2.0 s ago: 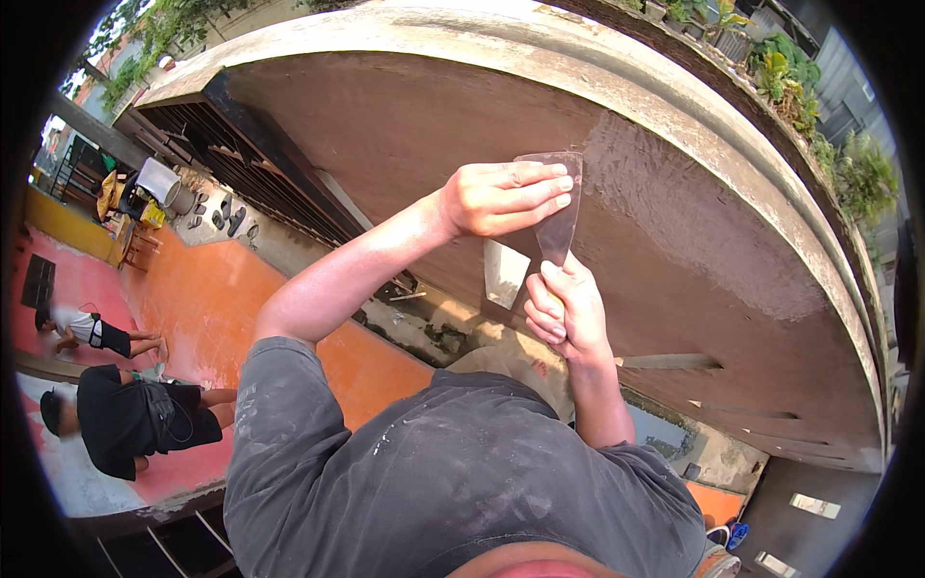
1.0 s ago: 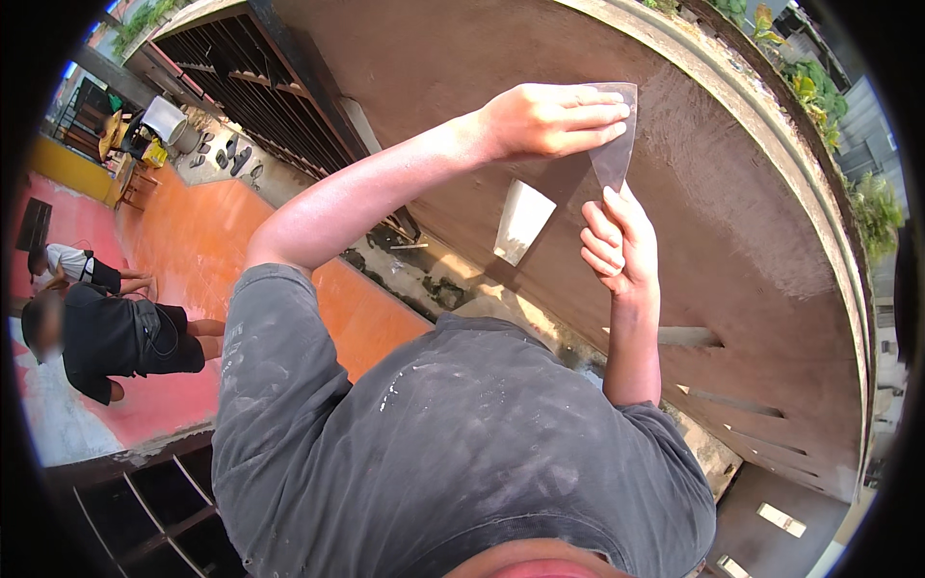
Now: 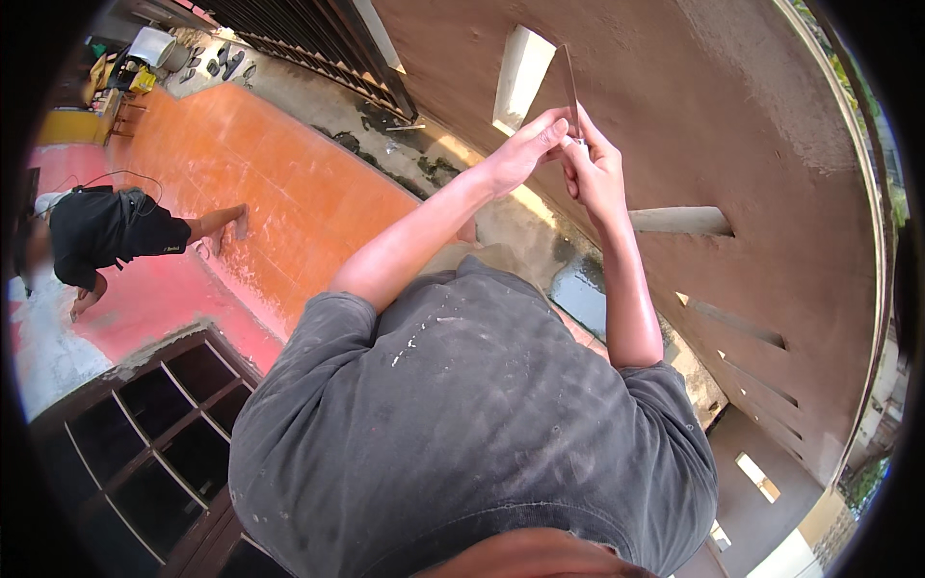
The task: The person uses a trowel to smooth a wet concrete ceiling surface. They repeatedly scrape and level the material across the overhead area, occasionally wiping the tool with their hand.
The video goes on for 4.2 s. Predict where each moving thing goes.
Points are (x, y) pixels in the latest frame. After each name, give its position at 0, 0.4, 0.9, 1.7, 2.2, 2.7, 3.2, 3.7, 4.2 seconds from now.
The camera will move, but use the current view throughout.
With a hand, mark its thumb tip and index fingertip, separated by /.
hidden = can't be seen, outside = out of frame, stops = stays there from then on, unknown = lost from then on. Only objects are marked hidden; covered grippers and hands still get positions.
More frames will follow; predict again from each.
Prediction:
metal putty knife with wooden handle: (575, 113) (531, 99) (508, 48) (584, 61) (623, 50) (655, 46) (655, 27) (644, 24) (643, 20)
left hand: (564, 122)/(577, 112) (557, 111)/(587, 120) (533, 56)/(560, 67) (584, 55)/(598, 80) (630, 19)/(639, 58) outside/(670, 49) outside/(673, 28) outside/(665, 24) outside/(661, 19)
right hand: (565, 139)/(570, 103) (556, 152)/(563, 142) (538, 99)/(535, 86) (557, 77)/(549, 75) (602, 67)/(599, 56) (655, 75)/(639, 65) (660, 60)/(645, 58) (648, 51)/(620, 52) (646, 46)/(626, 48)

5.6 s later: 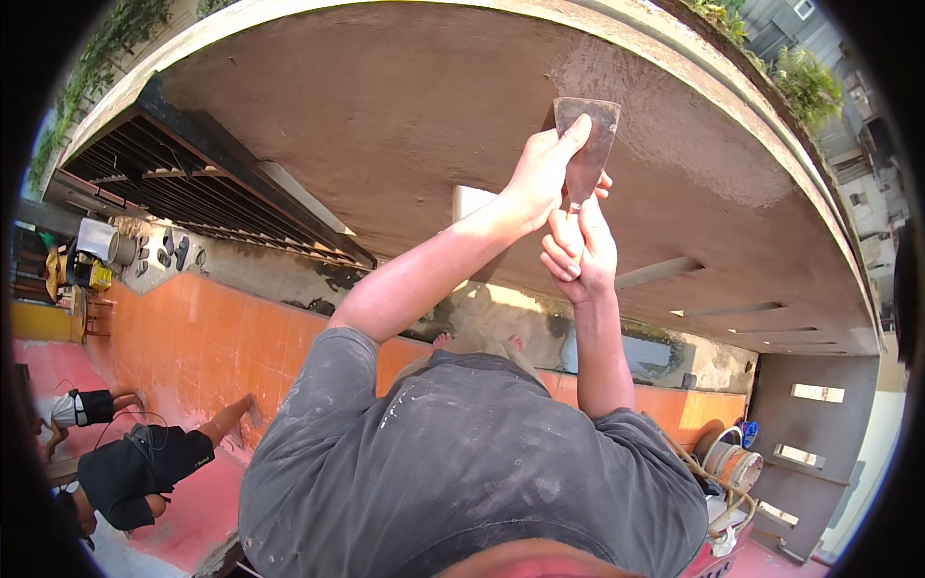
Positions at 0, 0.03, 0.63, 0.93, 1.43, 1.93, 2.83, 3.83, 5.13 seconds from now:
metal putty knife with wooden handle: (582, 173) (584, 171) (585, 130) (587, 125) (574, 147) (607, 247) (662, 311) (674, 294) (748, 245)
left hand: (583, 113)/(599, 146) (584, 113)/(599, 145) (595, 60)/(607, 105) (602, 61)/(608, 96) (586, 77)/(595, 112) (543, 224)/(553, 236) (644, 332)/(649, 326) (635, 309)/(639, 281) (762, 206)/(753, 230)
right hand: (592, 197)/(575, 204) (592, 198)/(576, 203) (592, 158)/(568, 164) (598, 154)/(566, 156) (587, 167)/(562, 184) (596, 277)/(590, 256) (653, 341)/(665, 305) (676, 320)/(665, 296) (728, 263)/(727, 279)

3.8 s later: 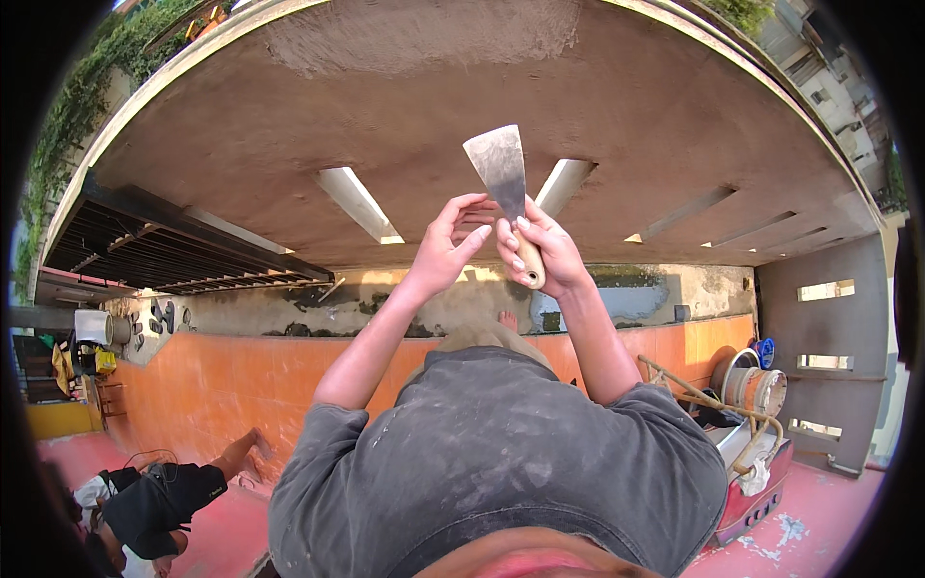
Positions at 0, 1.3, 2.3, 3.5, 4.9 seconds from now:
metal putty knife with wooden handle: (507, 191) (597, 108) (593, 118) (583, 97) (433, 114)
left hand: (485, 227)/(483, 197) (586, 58)/(598, 91) (581, 67)/(593, 99) (578, 53)/(590, 83) (424, 142)/(434, 144)
right hand: (522, 219)/(499, 198) (581, 138)/(585, 155) (580, 142)/(585, 159) (569, 123)/(572, 139) (437, 140)/(425, 148)

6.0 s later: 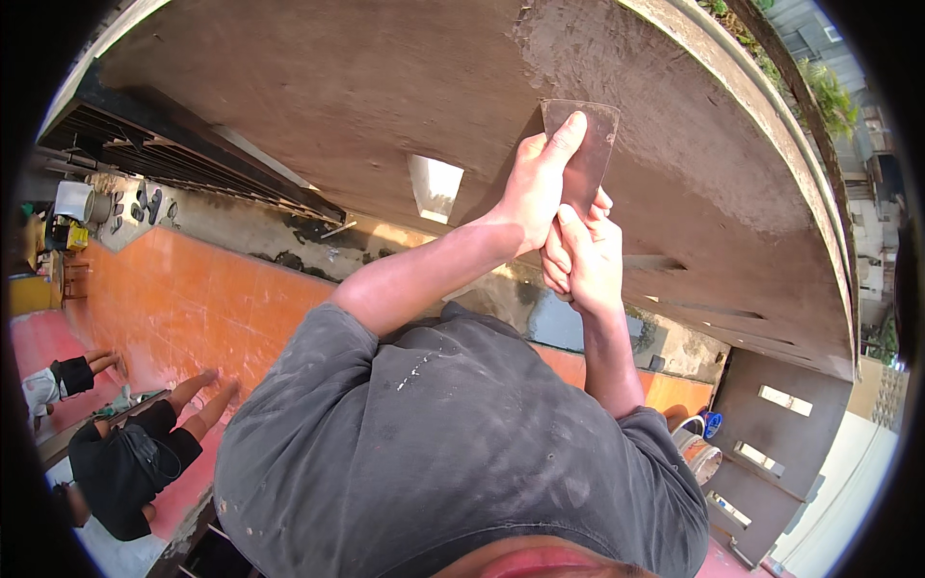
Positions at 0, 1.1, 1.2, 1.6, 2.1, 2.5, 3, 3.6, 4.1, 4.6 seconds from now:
metal putty knife with wooden handle: (581, 181) (554, 129) (559, 162) (553, 139) (548, 146) (547, 123) (561, 99) (570, 113) (566, 128) (561, 106)
left hand: (570, 111)/(589, 160) (533, 48)/(566, 101) (548, 82)/(572, 141) (548, 56)/(571, 118) (556, 68)/(570, 119) (556, 38)/(573, 95) (572, 11)/(585, 73) (587, 32)/(590, 99) (591, 34)/(594, 96) (569, 16)/(586, 80)
right hand: (564, 206)/(560, 237) (538, 158)/(527, 175) (540, 187)/(526, 207) (533, 168)/(523, 204) (524, 169)/(511, 201) (527, 148)/(511, 183) (538, 127)/(525, 159) (545, 143)/(526, 155) (541, 152)/(524, 178) (540, 133)/(531, 156)

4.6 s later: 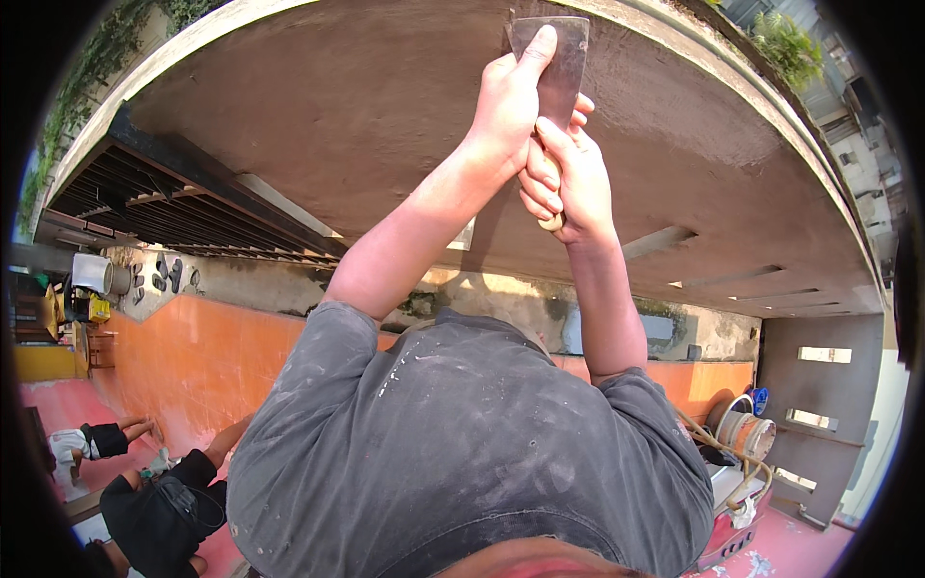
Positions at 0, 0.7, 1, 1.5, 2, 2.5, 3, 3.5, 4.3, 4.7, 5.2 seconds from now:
metal putty knife with wooden handle: (555, 98) (530, 179) (599, 211) (668, 219) (688, 219) (711, 216) (702, 188) (702, 186) (713, 181) stops
left hand: (544, 29)/(568, 76) (473, 136)/(496, 143) (558, 217)/(571, 201) (631, 237)/(648, 210) (667, 286)/(669, 251) (685, 275)/(680, 262) (689, 262)/(694, 240) (691, 273)/(694, 255) (684, 267)/(693, 254) (676, 273)/(686, 256) (679, 274)/(693, 256)
right hand: (544, 122)/(541, 141) (533, 213)/(522, 213) (595, 238)/(586, 240) (665, 240)/(652, 234) (689, 241)/(714, 210) (702, 232)/(746, 210) (706, 217)/(738, 178) (717, 203)/(734, 171) (727, 200)/(744, 160) stops

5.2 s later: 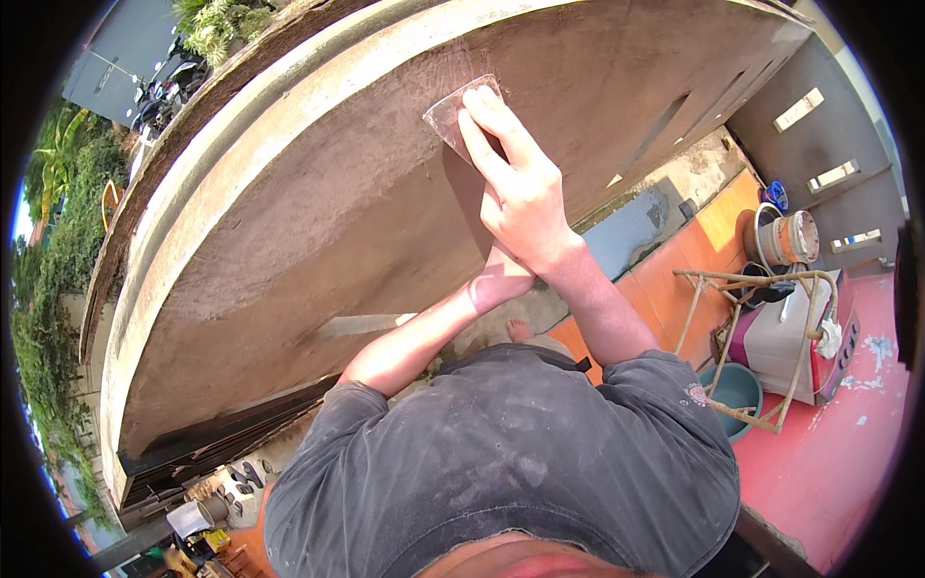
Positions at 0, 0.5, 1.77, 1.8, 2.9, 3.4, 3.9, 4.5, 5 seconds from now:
metal putty knife with wooden handle: (476, 144) (470, 146) (471, 144) (476, 145) (482, 159) (476, 166) (470, 168) (466, 235) (466, 212)
left hand: (551, 244)/(551, 213) (544, 238)/(548, 221) (557, 217)/(558, 192) (558, 214)/(558, 191) (557, 237)/(550, 206) (549, 251)/(543, 226) (538, 247)/(535, 221) (514, 294)/(506, 264) (508, 279)/(496, 252)
right hand: (493, 157)/(461, 113) (492, 162)/(449, 116) (497, 151)/(454, 106) (498, 160)/(457, 118) (499, 173)/(466, 133) (491, 186)/(457, 138) (481, 178)/(456, 138) (462, 268)/(445, 228) (478, 257)/(457, 241)

